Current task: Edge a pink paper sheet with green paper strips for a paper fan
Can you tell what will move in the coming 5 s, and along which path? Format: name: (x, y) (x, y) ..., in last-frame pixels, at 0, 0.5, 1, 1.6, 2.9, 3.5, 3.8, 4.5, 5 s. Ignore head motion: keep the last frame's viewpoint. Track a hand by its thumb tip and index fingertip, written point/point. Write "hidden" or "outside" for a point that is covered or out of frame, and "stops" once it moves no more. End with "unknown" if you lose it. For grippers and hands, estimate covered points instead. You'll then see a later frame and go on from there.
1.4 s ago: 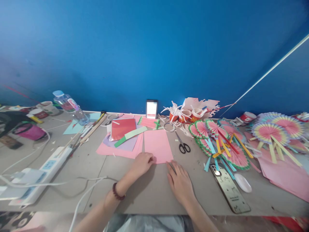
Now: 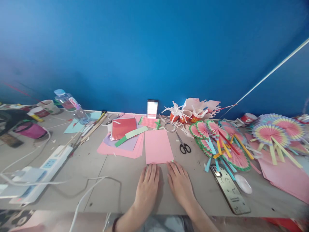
left hand: (157, 179)/(160, 168) (161, 182)/(158, 166) (162, 179)/(158, 164) (159, 178)/(158, 164) (158, 177)/(158, 163) (156, 177)/(156, 164) (151, 176)/(154, 165) (146, 165)/(151, 165) (148, 160)/(152, 153)
right hand: (170, 173)/(166, 163) (171, 174)/(166, 163) (172, 174)/(167, 163) (171, 175)/(167, 163) (171, 174)/(167, 162) (171, 174)/(169, 162) (172, 173)/(169, 162) (172, 160)/(170, 161) (177, 158)/(173, 158)

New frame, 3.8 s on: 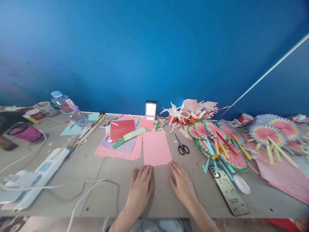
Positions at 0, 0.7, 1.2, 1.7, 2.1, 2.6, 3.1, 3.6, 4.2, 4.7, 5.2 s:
pink paper sheet with green edges: (156, 148) (157, 147) (156, 145) (164, 136) (163, 147) (158, 145) (157, 145) (159, 148) stops
left hand: (149, 178)/(153, 167) (145, 167)/(150, 167) (147, 162)/(151, 155) (158, 170)/(161, 159) (156, 167)/(159, 163) (150, 163)/(152, 161) (149, 163)/(152, 161) (152, 167)/(155, 167) (153, 163)/(155, 165) (160, 165)/(164, 164) (166, 166)/(167, 164)
right hand: (171, 175)/(168, 164) (171, 162)/(169, 162) (175, 159)/(171, 160) (180, 155)/(180, 154) (163, 165)/(162, 168) (179, 161)/(174, 153) (177, 155)/(173, 153) (176, 165)/(172, 167) (174, 161)/(173, 163) stops

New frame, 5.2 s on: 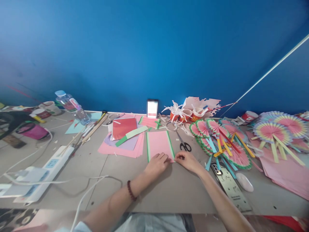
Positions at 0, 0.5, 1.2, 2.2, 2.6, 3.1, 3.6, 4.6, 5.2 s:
right hand: (176, 159)/(175, 161) (176, 160)/(176, 161) (176, 160)/(176, 162) (183, 169)/(175, 163) (182, 171)/(174, 163) (182, 171)/(174, 163) (180, 165)/(171, 156) (181, 164)/(172, 160) (183, 163)/(173, 155)

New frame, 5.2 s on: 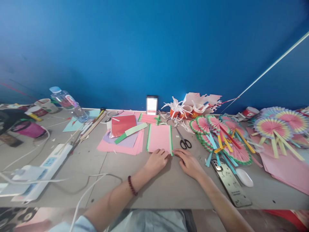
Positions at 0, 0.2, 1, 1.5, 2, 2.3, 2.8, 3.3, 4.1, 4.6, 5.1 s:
left hand: (167, 158)/(168, 156) (167, 159)/(168, 156) (162, 155)/(164, 153) (162, 152)/(163, 154) (161, 151)/(160, 151) (161, 151)/(160, 151) (161, 152)/(160, 153) (161, 153)/(158, 154) (161, 153)/(159, 153) (161, 152)/(159, 153) (157, 150)/(158, 150)
right hand: (183, 159)/(172, 152) (182, 159)/(173, 153) (179, 159)/(172, 157) (179, 161)/(171, 156) (179, 161)/(170, 157) (179, 161)/(170, 156) (178, 161)/(171, 157) (175, 164)/(169, 157) (171, 165)/(166, 156) (169, 162)/(165, 156) (166, 162)/(163, 153)

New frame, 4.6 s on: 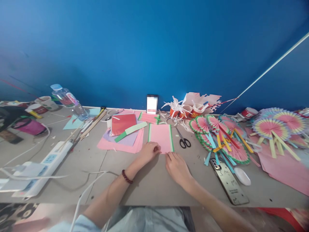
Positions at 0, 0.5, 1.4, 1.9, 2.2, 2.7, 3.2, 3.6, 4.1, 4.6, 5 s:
left hand: (161, 151)/(159, 152) (157, 149)/(158, 149) (155, 148)/(151, 151) (154, 148)/(151, 151) (153, 148)/(151, 150) (153, 149)/(150, 150) (153, 148)/(150, 146) (153, 151)/(155, 148) (156, 161)/(157, 152) stops

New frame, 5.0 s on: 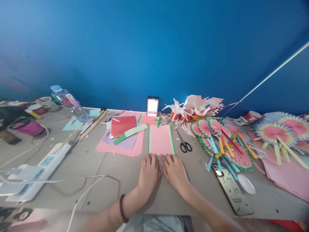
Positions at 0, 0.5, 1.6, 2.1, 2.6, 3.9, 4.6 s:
left hand: (156, 167)/(157, 156) (153, 162)/(155, 158) (152, 152)/(154, 153) (150, 151)/(153, 145) (160, 159)/(164, 156) (156, 156)/(157, 157) (156, 151)/(158, 154)
right hand: (164, 165)/(161, 155) (168, 162)/(164, 156) (171, 156)/(169, 155) (176, 152)/(175, 152) (167, 156)/(166, 156) (170, 155)/(168, 157) (171, 153)/(170, 155)

